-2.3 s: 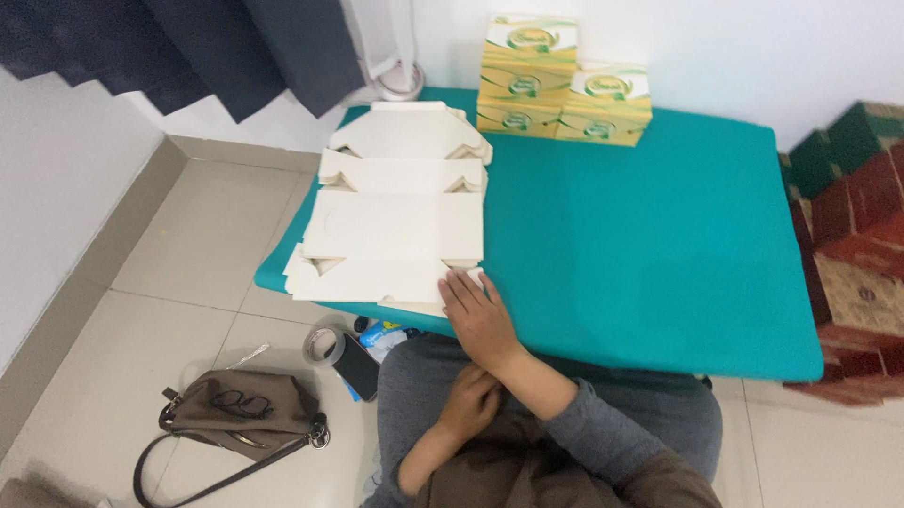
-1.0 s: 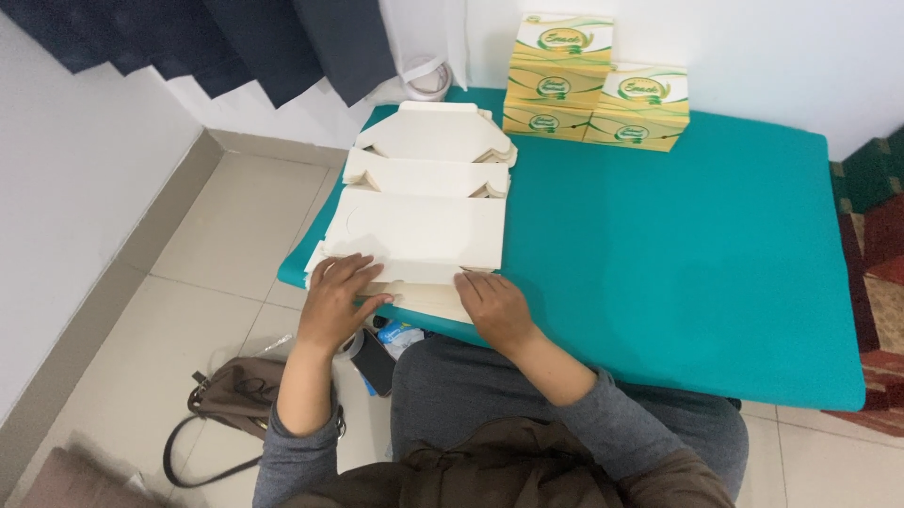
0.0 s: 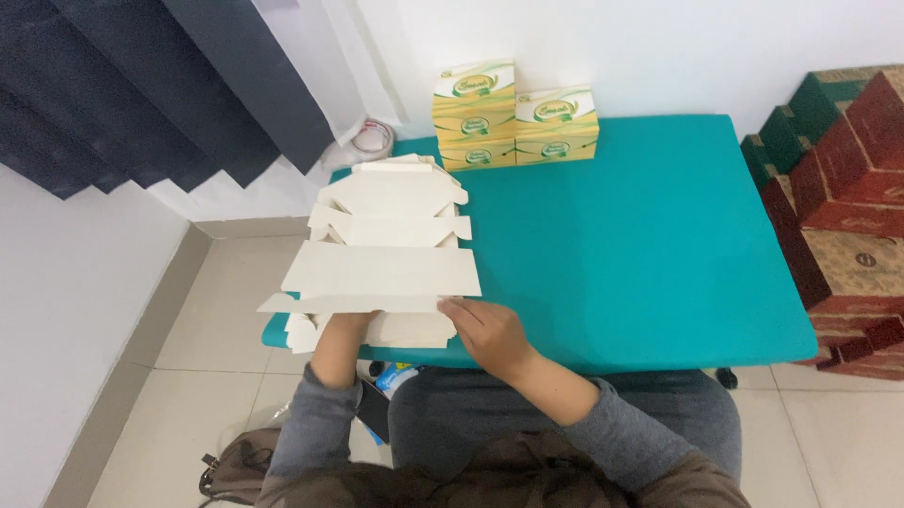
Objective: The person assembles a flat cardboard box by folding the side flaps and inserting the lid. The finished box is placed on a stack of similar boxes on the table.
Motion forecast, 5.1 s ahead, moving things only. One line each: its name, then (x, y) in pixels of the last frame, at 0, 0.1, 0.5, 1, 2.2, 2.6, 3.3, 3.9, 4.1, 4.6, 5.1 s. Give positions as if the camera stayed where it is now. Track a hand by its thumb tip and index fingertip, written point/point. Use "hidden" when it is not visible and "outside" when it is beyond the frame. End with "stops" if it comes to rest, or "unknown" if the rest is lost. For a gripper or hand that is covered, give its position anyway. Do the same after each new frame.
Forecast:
flat white cardboard box blank with yellow printed side: (387, 251) (387, 248) (376, 233) (399, 269) (577, 265) (575, 267) (573, 262) stops
left hand: (362, 294)/(354, 279) (353, 278)/(346, 262) (336, 256)/(329, 237) (345, 252)/(340, 229) (555, 382)/(564, 343) (600, 386)/(601, 342) (618, 405)/(629, 363) stops
right hand: (449, 314)/(439, 307) (449, 315)/(437, 306) (437, 301)/(423, 293) (509, 327)/(496, 319) (663, 367)/(670, 342) (681, 337)/(687, 325) (685, 342)/(693, 309) (641, 355)/(620, 334) (649, 352)/(629, 324) (629, 295)/(616, 266) (642, 350)/(628, 319)

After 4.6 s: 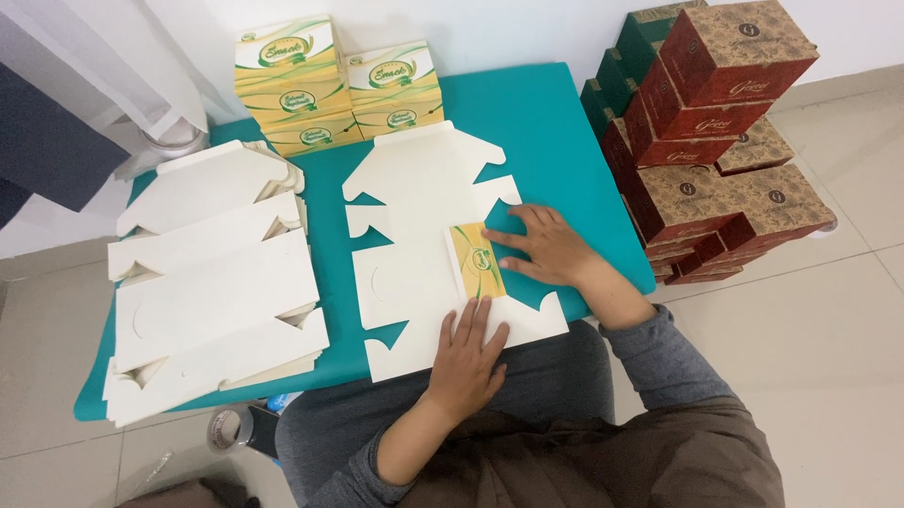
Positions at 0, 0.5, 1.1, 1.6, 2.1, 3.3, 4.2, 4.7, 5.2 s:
left hand: (502, 367)/(505, 330) (501, 366)/(505, 329) (497, 357)/(500, 328) (494, 351)/(500, 329) (490, 349)/(498, 317) (493, 352)/(493, 317) (461, 363)/(457, 321) (374, 392)/(372, 378) (431, 389)/(435, 352)
right hand: (499, 261)/(483, 232) (518, 313)/(502, 284) (532, 271)/(539, 243) (569, 332)/(580, 312) (513, 360)/(503, 335) (503, 353)/(500, 318) (527, 317)/(595, 281) (480, 347)/(477, 318) (474, 361)/(471, 321)

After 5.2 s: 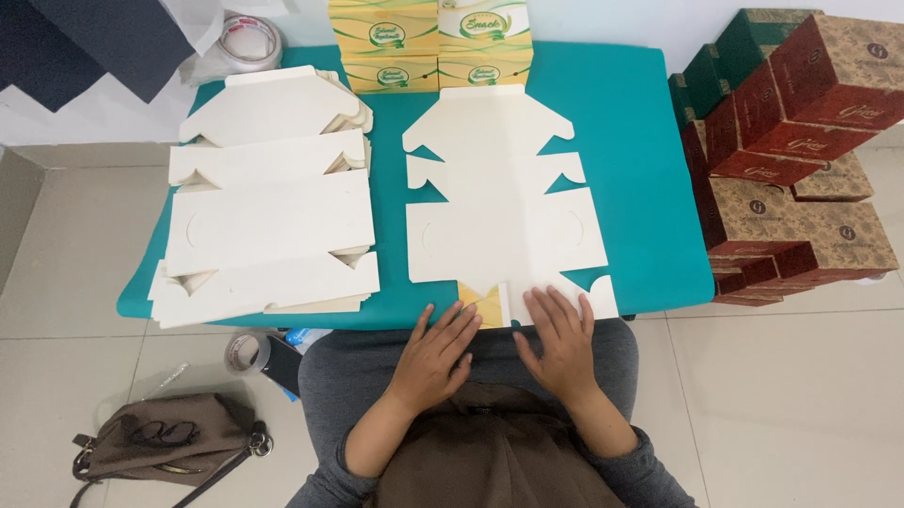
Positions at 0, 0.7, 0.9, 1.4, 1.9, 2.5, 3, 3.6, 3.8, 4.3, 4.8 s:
left hand: (469, 353)/(483, 318) (466, 332)/(475, 289) (464, 342)/(483, 311) (464, 344)/(482, 309) (437, 299)/(409, 254) (471, 308)/(483, 272) (468, 313)/(482, 280) (451, 270)/(467, 243) (464, 267)/(471, 234) (473, 282)/(466, 247) (487, 324)/(478, 269)
right hand: (515, 334)/(522, 295) (499, 351)/(488, 325) (498, 349)/(485, 332) (491, 324)/(472, 338) (492, 323)/(471, 337) (489, 333)/(475, 347) (458, 341)/(469, 293) (443, 335)/(446, 293) (442, 336)/(445, 293) (439, 346)/(442, 298) (562, 335)/(570, 293)

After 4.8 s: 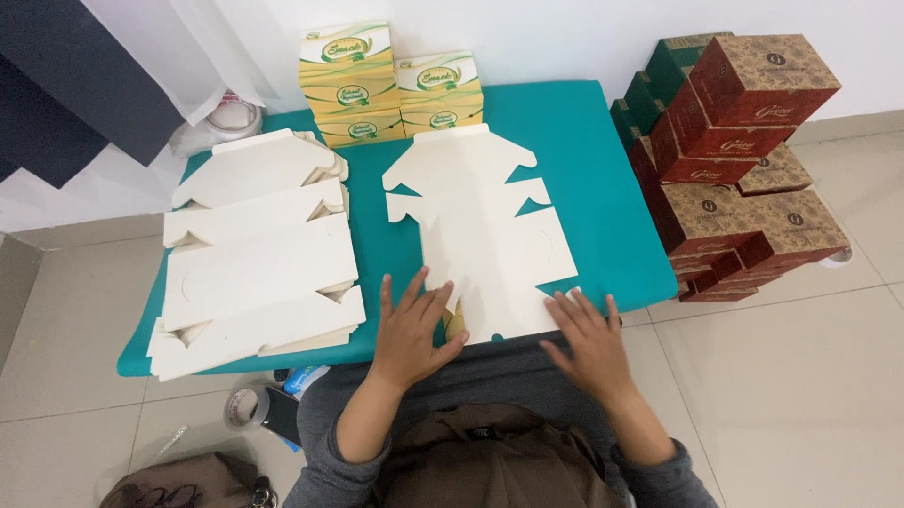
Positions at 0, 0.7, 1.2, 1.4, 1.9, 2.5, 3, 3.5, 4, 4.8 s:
flat white cardboard box blank with yellow printed side: (472, 223) (470, 229) (471, 228) (474, 228) (473, 226) (471, 225) (471, 227) (471, 226) (471, 266) (515, 284)
left hand: (467, 337)/(453, 287) (459, 334)/(441, 252) (439, 286)/(405, 267) (438, 284)/(405, 265) (485, 334)/(475, 293) (464, 333)/(448, 291) (437, 303)/(430, 274) (417, 319)/(421, 325) (407, 374)/(411, 382) (432, 360)/(406, 304)
right hand: (542, 341)/(542, 300) (572, 291)/(567, 282) (571, 261)/(574, 260) (561, 257)/(572, 233) (490, 314)/(495, 281) (500, 310)/(516, 277) (512, 288)/(524, 263) (548, 305)/(541, 300) (562, 376)/(560, 372) (647, 262)/(658, 240)

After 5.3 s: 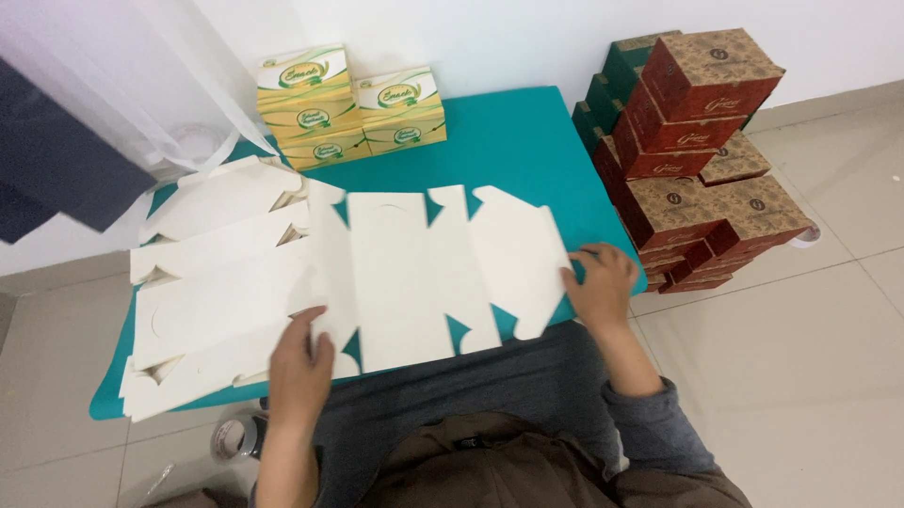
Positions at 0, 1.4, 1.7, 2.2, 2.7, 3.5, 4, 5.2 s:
flat white cardboard box blank with yellow printed side: (431, 275) (374, 275) (375, 276) (375, 277) (393, 242) (420, 218) stops
left hand: (322, 340)/(322, 312) (511, 316)/(493, 276) (511, 317)/(493, 278) (509, 317)/(492, 278) (486, 325)/(498, 298) (452, 327)/(460, 305) (458, 323)/(465, 310) (465, 322)/(471, 290)
right hand: (566, 270)/(571, 258) (485, 252)/(477, 231) (472, 233)/(472, 210) (511, 252)/(487, 240) (530, 260)/(524, 257) (468, 312)/(464, 307) (507, 270)/(510, 242) (491, 318)/(476, 284)

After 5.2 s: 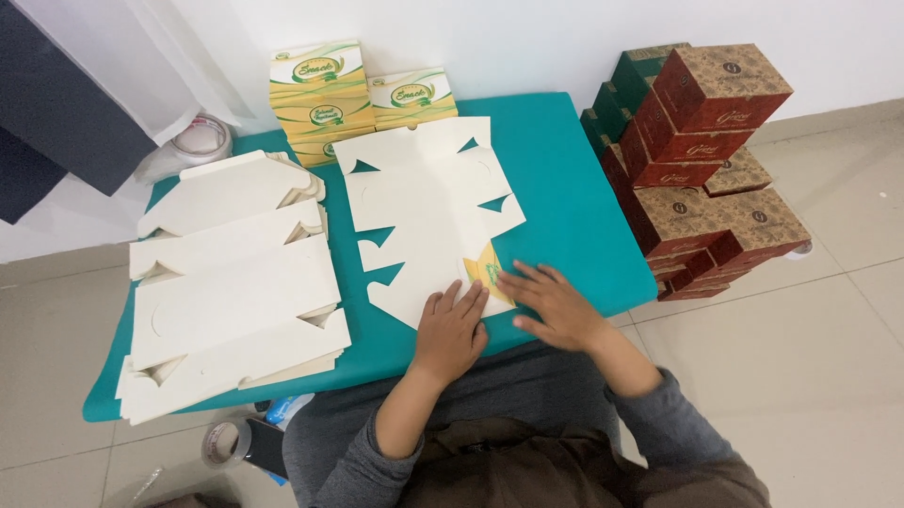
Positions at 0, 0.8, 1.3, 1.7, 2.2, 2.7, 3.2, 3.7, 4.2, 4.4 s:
flat white cardboard box blank with yellow printed side: (436, 222) (435, 218) (441, 218) (441, 216) (442, 217) (443, 217) (443, 215) (438, 243) stops
left hand: (480, 325)/(486, 293) (437, 352)/(434, 328) (437, 339)/(414, 294) (436, 355)/(434, 299) (429, 314)/(437, 277) (436, 296)/(426, 254) (420, 300)/(428, 282) (402, 343)/(404, 334) (474, 345)/(472, 322) (481, 347)/(468, 287)
right hand: (510, 321)/(493, 287) (526, 286)/(524, 274) (486, 343)/(482, 311) (436, 364)/(433, 320) (427, 369)/(427, 326) (432, 368)/(425, 327) (510, 322)/(503, 311) (511, 345)/(512, 339) (497, 291)/(488, 254) (490, 303)/(475, 278)

